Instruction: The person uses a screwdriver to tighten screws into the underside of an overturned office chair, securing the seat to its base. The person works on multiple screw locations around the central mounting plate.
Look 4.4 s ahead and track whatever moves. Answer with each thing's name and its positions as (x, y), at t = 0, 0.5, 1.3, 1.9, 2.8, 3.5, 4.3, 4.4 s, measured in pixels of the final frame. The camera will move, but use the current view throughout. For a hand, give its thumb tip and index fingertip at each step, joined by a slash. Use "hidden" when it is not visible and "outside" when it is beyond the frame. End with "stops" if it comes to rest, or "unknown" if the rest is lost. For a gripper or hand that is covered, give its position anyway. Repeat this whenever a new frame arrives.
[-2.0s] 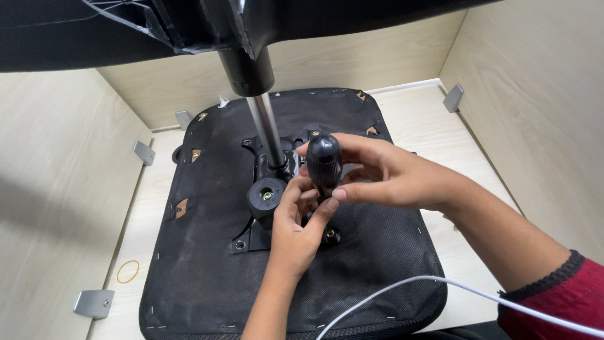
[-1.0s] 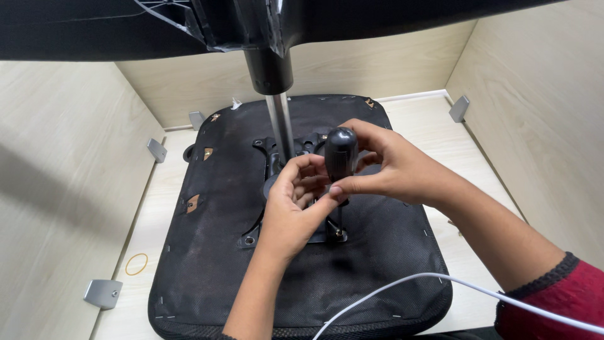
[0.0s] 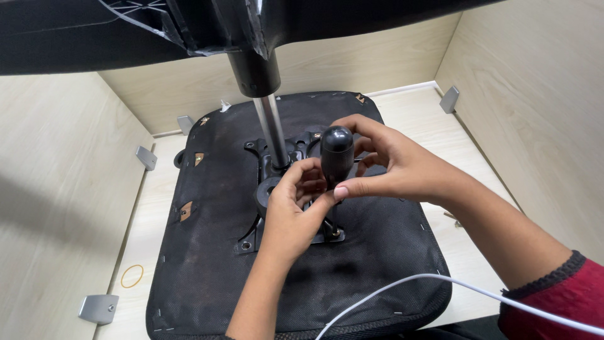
left hand: (337, 191)/(327, 164) (346, 193)/(336, 172) (341, 196)/(335, 176) (343, 198)/(332, 170) stops
right hand: (339, 194)/(326, 140) (339, 194)/(328, 152) (346, 185)/(325, 143) (340, 197)/(316, 161) (331, 197)/(319, 155) (333, 199)/(319, 141) (340, 182)/(317, 136) (338, 174)/(316, 142)

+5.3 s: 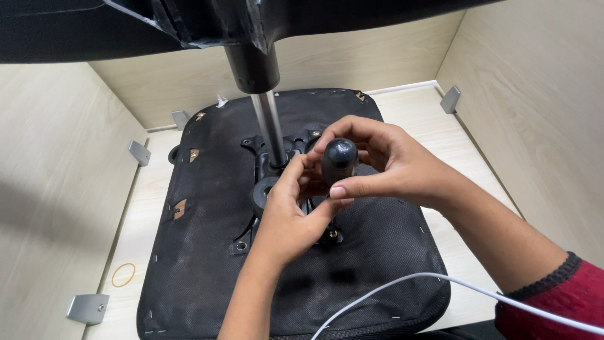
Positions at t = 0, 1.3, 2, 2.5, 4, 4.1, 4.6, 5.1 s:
left hand: (348, 198)/(331, 161) (344, 194)/(334, 162) (344, 196)/(326, 161) (343, 193)/(332, 160) (347, 199)/(337, 172) (349, 203)/(337, 174) (343, 199)/(327, 167) (342, 197)/(336, 172)
right hand: (335, 196)/(318, 151) (337, 184)/(313, 145) (342, 185)/(325, 145) (344, 189)/(316, 136) (343, 195)/(326, 151) (341, 197)/(328, 153) (339, 190)/(320, 154) (339, 199)/(316, 161)

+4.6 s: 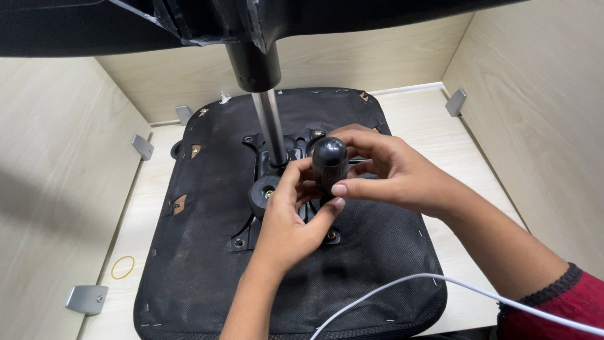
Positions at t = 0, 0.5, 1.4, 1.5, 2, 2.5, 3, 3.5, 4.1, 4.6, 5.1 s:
black-handled screwdriver: (329, 171) (332, 171) (338, 171) (339, 170) (340, 172) (334, 169) (334, 168) (333, 172) (332, 170) (338, 171) (342, 172)
left hand: (341, 200)/(327, 168) (340, 199)/(335, 173) (346, 201)/(332, 164) (343, 198)/(332, 164) (346, 199)/(336, 162) (347, 191)/(332, 160) (341, 192)/(331, 159) (339, 200)/(332, 162) (338, 198)/(326, 159) (328, 192)/(323, 159) (342, 190)/(331, 171)
right hand: (337, 191)/(319, 154) (337, 200)/(315, 161) (330, 200)/(318, 151) (339, 198)/(317, 148) (340, 199)/(324, 146) (340, 185)/(328, 142) (331, 179)/(330, 137) (332, 191)/(331, 142) (338, 182)/(326, 136) (329, 183)/(315, 145) (327, 196)/(325, 154)

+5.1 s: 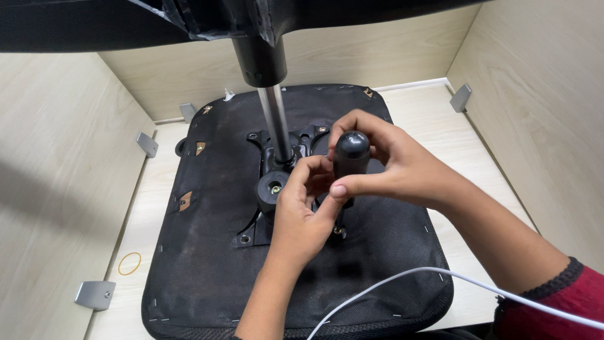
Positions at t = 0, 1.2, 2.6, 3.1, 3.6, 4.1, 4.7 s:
left hand: (349, 185)/(338, 166) (356, 199)/(345, 167) (364, 204)/(348, 166) (358, 190)/(348, 162) (349, 181)/(344, 159) (350, 187)/(345, 163) (347, 191)/(338, 160)
right hand: (334, 191)/(332, 149) (347, 197)/(344, 151) (353, 186)/(337, 150) (361, 180)/(335, 150) (360, 171)/(337, 128) (354, 180)/(329, 127) (357, 183)/(320, 142)

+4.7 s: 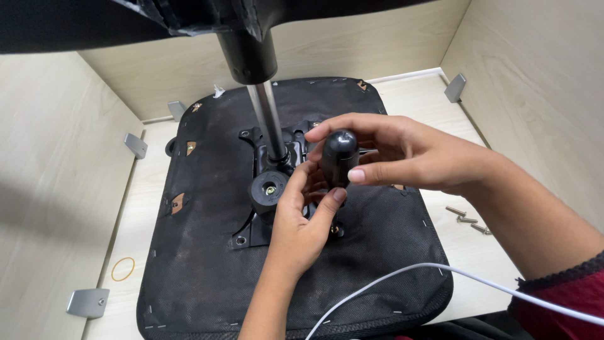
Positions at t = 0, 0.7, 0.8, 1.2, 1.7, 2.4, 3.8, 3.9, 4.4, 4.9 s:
black-handled screwdriver: (338, 166) (332, 171) (338, 170) (358, 171) (348, 167) (342, 167) stops
left hand: (343, 189)/(333, 158) (347, 192)/(328, 166) (351, 195)/(335, 168) (358, 196)/(337, 164) (353, 194)/(340, 168) (346, 195)/(335, 171) (351, 196)/(340, 174) (353, 194)/(341, 175) (345, 192)/(338, 170) (344, 192)/(336, 160)
right hand: (354, 182)/(314, 140) (343, 189)/(313, 154) (346, 195)/(321, 153) (358, 189)/(324, 157) (363, 173)/(329, 137) (356, 176)/(328, 130) (350, 191)/(332, 148) (343, 195)/(335, 151) (345, 180)/(333, 139) (350, 176)/(321, 132)

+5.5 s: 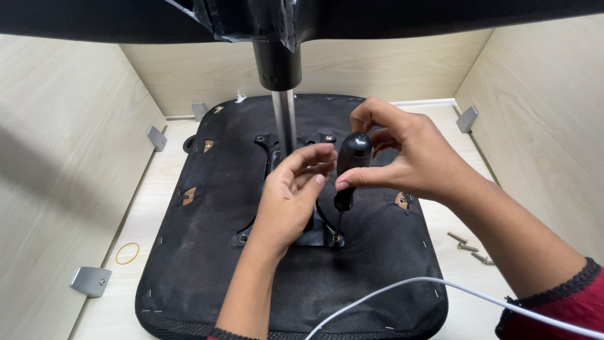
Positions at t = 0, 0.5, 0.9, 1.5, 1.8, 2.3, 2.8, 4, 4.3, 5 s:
left hand: (325, 176)/(333, 144) (358, 186)/(337, 145) (355, 195)/(335, 171) (353, 198)/(338, 175) (354, 194)/(339, 173) (355, 198)/(344, 168) (356, 200)/(343, 172) (351, 199)/(343, 168) stops
right hand: (342, 188)/(355, 138) (341, 186)/(329, 127) (344, 188)/(334, 147) (343, 192)/(331, 152) (363, 179)/(334, 129) (355, 182)/(341, 135) (359, 181)/(341, 143) (364, 178)/(338, 143) (355, 187)/(341, 141) (351, 185)/(339, 139)

